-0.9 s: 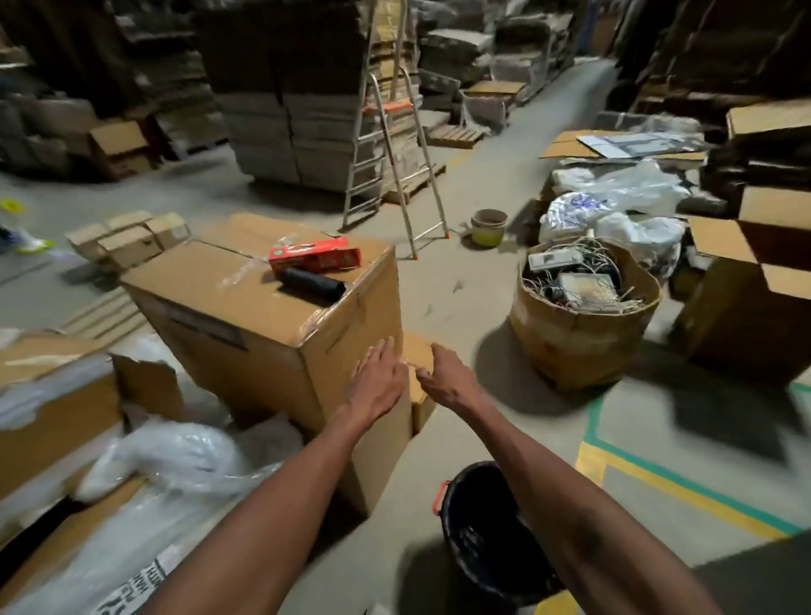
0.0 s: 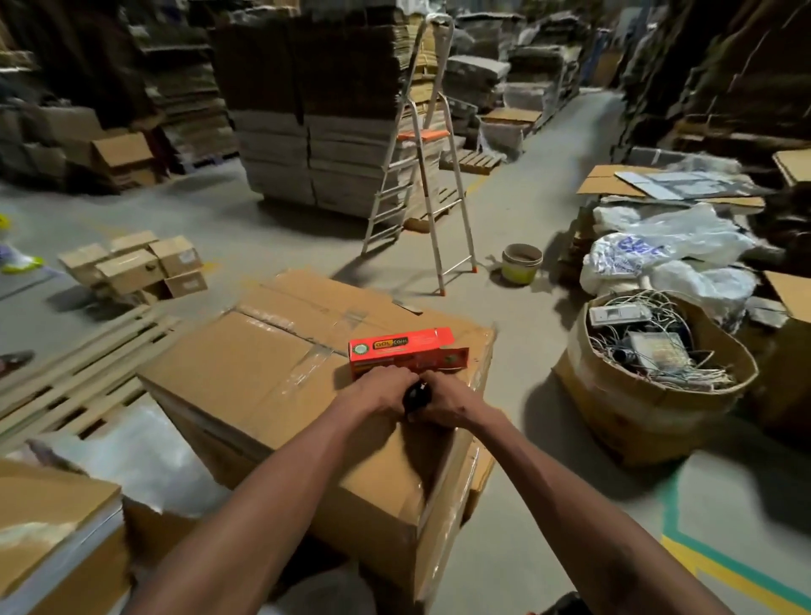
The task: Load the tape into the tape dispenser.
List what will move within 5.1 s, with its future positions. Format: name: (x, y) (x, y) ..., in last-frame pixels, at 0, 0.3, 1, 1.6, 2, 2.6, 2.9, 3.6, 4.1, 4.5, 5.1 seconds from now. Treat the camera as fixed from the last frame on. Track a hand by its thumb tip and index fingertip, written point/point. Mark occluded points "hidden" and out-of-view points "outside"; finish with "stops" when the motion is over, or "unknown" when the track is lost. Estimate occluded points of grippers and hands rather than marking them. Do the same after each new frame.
red rectangular carton: (405, 351) (405, 351) (405, 351) (405, 356) (397, 341) (399, 335) (408, 342) (392, 351) (374, 357) (372, 348) (367, 354)
black plastic roll: (416, 397) (423, 388) (456, 362) (505, 331) (487, 324) (483, 323) (472, 297) (424, 311) (388, 296) (375, 300) hidden
left hand: (404, 413)/(411, 389) (413, 413)/(415, 388) (447, 381)/(444, 374) (436, 373)/(426, 336) (442, 358)/(417, 322) (415, 349)/(419, 306) (423, 354)/(415, 317) (427, 341)/(398, 321) (385, 340)/(370, 306) (398, 315)/(358, 301) (374, 330)/(370, 290)
right hand: (411, 417)/(416, 394) (425, 418)/(423, 387) (457, 378)/(454, 359) (497, 348)/(500, 336) (465, 349)/(469, 340) (489, 339)/(481, 322) (479, 307)/(473, 292) (434, 321)/(415, 303) (381, 313)/(374, 293) (384, 296)/(382, 276) (396, 309)/(370, 309)

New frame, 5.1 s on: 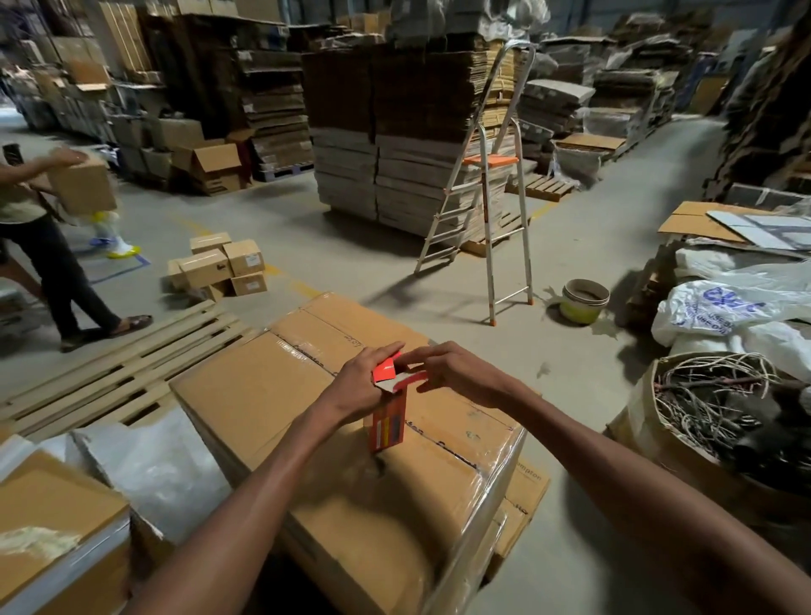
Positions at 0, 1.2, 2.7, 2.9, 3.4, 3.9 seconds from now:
red rectangular carton: (388, 408) (395, 403) (403, 407) (408, 399) (410, 396) (397, 407)
left hand: (397, 386)/(400, 339) (410, 397)/(391, 359) (421, 401)/(402, 361) (418, 408)/(408, 368) (416, 427)/(397, 389) (408, 430)/(379, 394)
right hand: (423, 369)/(395, 365) (401, 347)/(399, 351) (398, 360)/(404, 365) (408, 348)/(409, 354) (431, 364)/(438, 378) (406, 381)/(416, 387)

